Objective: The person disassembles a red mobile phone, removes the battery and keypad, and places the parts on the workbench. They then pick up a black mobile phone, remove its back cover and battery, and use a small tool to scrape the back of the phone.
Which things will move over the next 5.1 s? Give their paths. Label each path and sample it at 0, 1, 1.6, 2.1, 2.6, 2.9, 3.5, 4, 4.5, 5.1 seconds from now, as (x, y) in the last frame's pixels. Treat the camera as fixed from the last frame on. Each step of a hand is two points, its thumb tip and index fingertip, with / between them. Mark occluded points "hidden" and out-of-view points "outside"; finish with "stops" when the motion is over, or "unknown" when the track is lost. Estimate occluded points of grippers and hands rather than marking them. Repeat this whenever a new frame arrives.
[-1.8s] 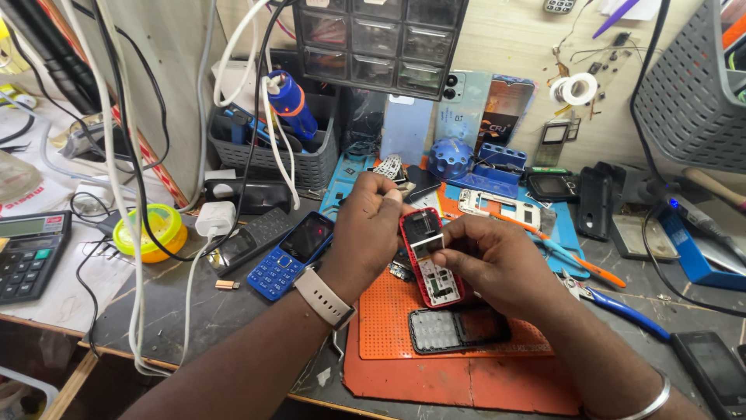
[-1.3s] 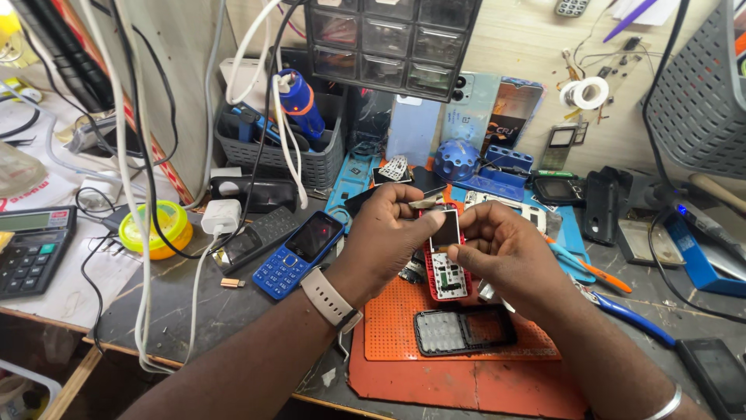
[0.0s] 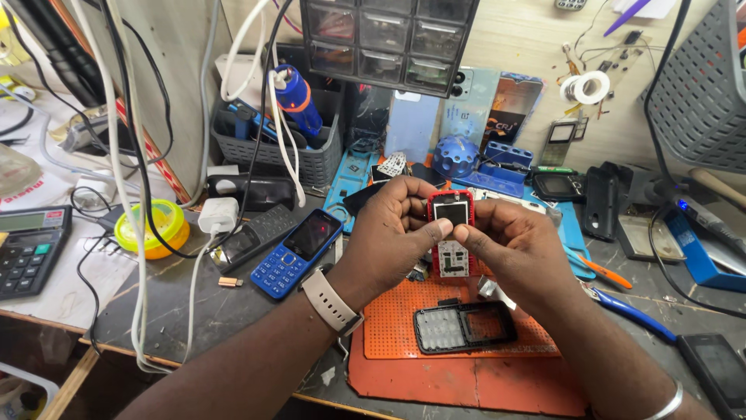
red phone body: (451, 237) (467, 192) (451, 204) (459, 212) (455, 215) (448, 224) (412, 213) (418, 227) (429, 236) (431, 238)
black front cover with keypad: (464, 327) (464, 327) (464, 327) (464, 327) (464, 327) (464, 327) (461, 333) (461, 333) (491, 200) (436, 225)
left hand: (450, 225)/(440, 197) (448, 234)/(439, 207) (442, 232)/(434, 208) (446, 239)/(440, 218) (450, 229)/(444, 210) (444, 209)/(440, 208) (410, 198)/(403, 188) (421, 214)/(425, 192) (414, 214)/(421, 198) (423, 224)/(432, 197)
right hand: (460, 234)/(452, 220) (474, 228)/(462, 214) (461, 235)/(449, 228) (466, 231)/(455, 218) (462, 230)/(452, 223) (458, 238)/(450, 226) (443, 347)/(429, 298) (451, 350)/(452, 311) (506, 203)/(524, 192) (467, 247)/(475, 242)

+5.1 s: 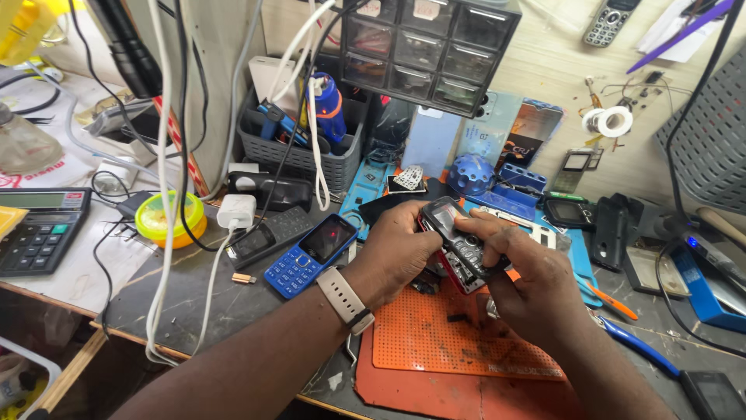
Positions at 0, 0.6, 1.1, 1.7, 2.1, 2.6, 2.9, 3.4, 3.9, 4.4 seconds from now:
red phone body: (450, 254) (461, 254) (467, 266) (472, 249) (471, 246) (492, 235) (489, 236) (493, 237) (482, 243) (489, 251)
black front cover with keypad: (457, 241) (462, 252) (466, 266) (472, 250) (470, 246) (492, 238) (487, 238) (491, 237) (480, 243) (487, 252)
left hand: (443, 240)/(454, 214) (445, 225)/(455, 212) (468, 240)/(471, 219) (459, 230)/(462, 225) (462, 236)/(463, 216) (460, 239)/(470, 212) (452, 221)/(459, 207) (417, 199)/(418, 202) (467, 221)/(471, 225) (484, 248)/(477, 254)
right hand: (488, 267)/(498, 262) (498, 304)/(476, 274) (479, 259)/(476, 246) (457, 276)/(472, 212) (459, 285)/(476, 224) (508, 237)/(493, 224) (510, 234)/(488, 227) (515, 226)/(491, 232) (500, 236)/(475, 240) (509, 232)/(490, 230)

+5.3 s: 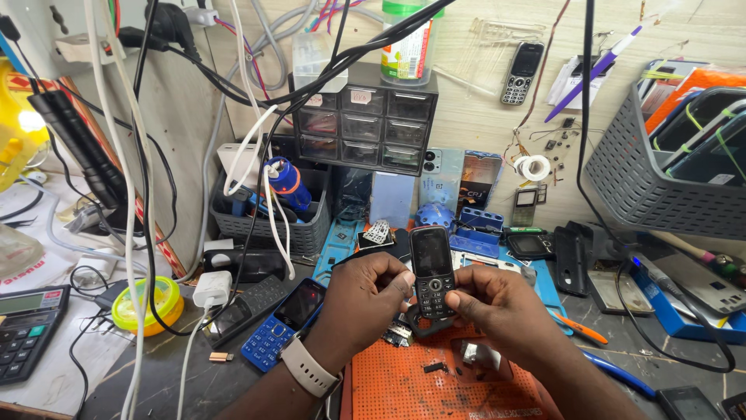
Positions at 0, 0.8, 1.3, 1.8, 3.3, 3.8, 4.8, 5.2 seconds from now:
red phone body: (434, 273) (432, 269) (430, 261) (411, 259) (357, 251) (366, 254) (410, 284) (419, 281)
black front cover with keypad: (434, 273) (432, 269) (428, 263) (408, 261) hidden hidden hidden hidden
black back cover with round hole: (429, 323) (429, 323) (429, 323) (429, 323) (433, 300) (471, 276) (422, 289) (430, 286)
left hand: (412, 276)/(412, 283) (371, 255)/(364, 222) (416, 282)/(413, 286) (420, 281)/(417, 263) (346, 228)/(378, 245) (350, 236)/(385, 252) (425, 294)/(419, 302) (418, 302)/(415, 285)
right hand: (447, 297)/(438, 294) (449, 290)/(436, 291) (436, 301)/(432, 286) (424, 309)/(426, 279) (447, 303)/(444, 294) (487, 258)/(482, 246) (450, 265)/(439, 252) (478, 295)/(473, 270)

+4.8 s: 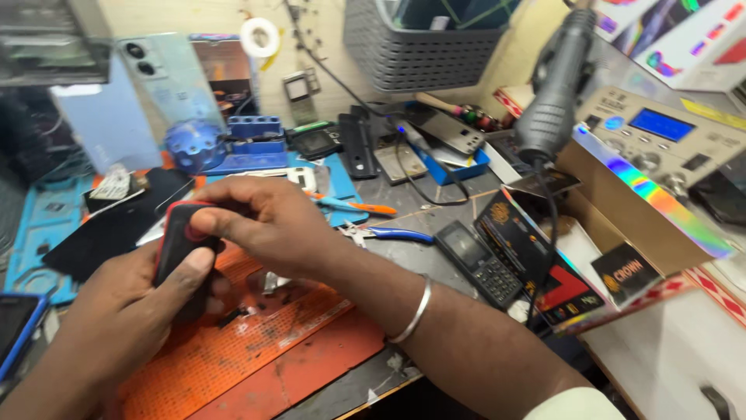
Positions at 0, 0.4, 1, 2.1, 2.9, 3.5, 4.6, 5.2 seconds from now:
red phone body: (182, 257) (199, 246) (620, 253) hidden (574, 232) (574, 232) hidden hidden
black back cover with round hole: (186, 259) (203, 250) (631, 249) hidden hidden hidden hidden hidden
black mobile phone: hidden hidden hidden hidden hidden hidden (645, 233) (235, 260)
dark grey phone back cover: hidden hidden hidden hidden hidden hidden (645, 233) (237, 260)
left hand: (202, 261)/(207, 271) (213, 268)/(212, 249) (192, 269)/(200, 265) (194, 273)/(199, 274) (234, 287)/(229, 283) (239, 290)/(230, 285) (254, 278)/(244, 268) (216, 247)/(240, 247)
right hand: (200, 220)/(187, 208) (239, 243)/(233, 215) (634, 270)/(654, 233) (622, 304)/(604, 269) (577, 275)/(585, 246) (571, 280)/(570, 274) (680, 278)/(682, 271) (238, 316)/(251, 269)

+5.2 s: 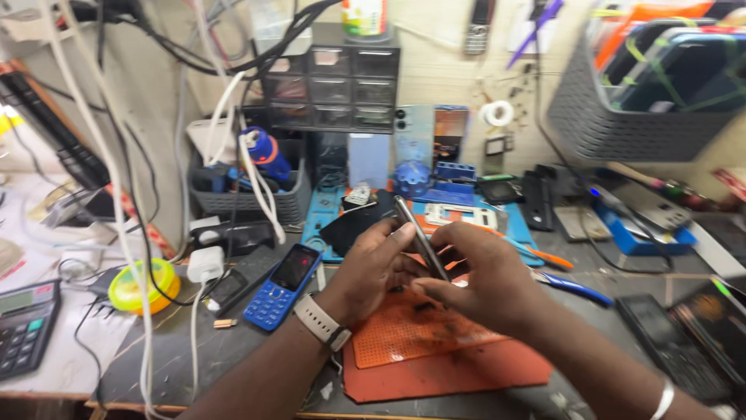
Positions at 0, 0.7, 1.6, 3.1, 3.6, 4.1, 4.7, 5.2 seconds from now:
black mobile phone: (421, 240) (367, 246) (364, 249) (356, 233) (349, 218) (356, 218) (351, 224) (350, 223)
dark grey phone back cover: (423, 240) (370, 246) (369, 253) (359, 232) (351, 217) (357, 219) hidden hidden
left hand: (408, 226)/(422, 230) (337, 229)/(373, 236) (338, 233)/(366, 216) (339, 214)/(355, 169) (344, 203)/(329, 163) (358, 206)/(326, 150) (370, 244)/(313, 169) (378, 251)/(307, 173)
right hand: (422, 291)/(435, 250) (373, 309)/(375, 243) (382, 311)/(386, 244) (379, 280)/(371, 243) (374, 265)/(365, 233) (382, 246)/(361, 223) (390, 256)/(367, 233) (390, 253)/(371, 224)

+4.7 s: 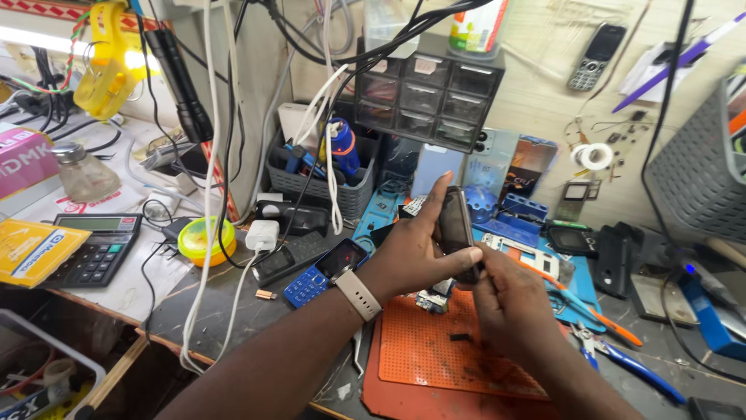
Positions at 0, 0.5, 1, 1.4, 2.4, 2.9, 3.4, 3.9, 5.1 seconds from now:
black mobile phone: (457, 233) (456, 232) (458, 243) (440, 223) (465, 262) (468, 267) (469, 259) (468, 258) (445, 229)
dark grey phone back cover: hidden hidden (495, 230) (501, 294) (491, 317) stops
black phone battery: hidden hidden (466, 254) (443, 237) (461, 273) (464, 277) (467, 267) (478, 272) (509, 310)
left hand: (471, 257)/(442, 173) (474, 267)/(434, 175) (465, 252)/(463, 203) (434, 219)/(453, 205) (464, 221)/(478, 273) (472, 235)/(483, 274) (463, 212)/(488, 259) (463, 214)/(496, 251) (424, 188)/(479, 216)
right hand: (482, 276)/(467, 247) (481, 274)/(474, 242) (527, 263)/(524, 228) (547, 258)/(538, 256) (472, 296)/(487, 259) (465, 293)/(480, 276) (472, 277)/(492, 253) (508, 262)/(507, 258) (508, 285)/(501, 272)

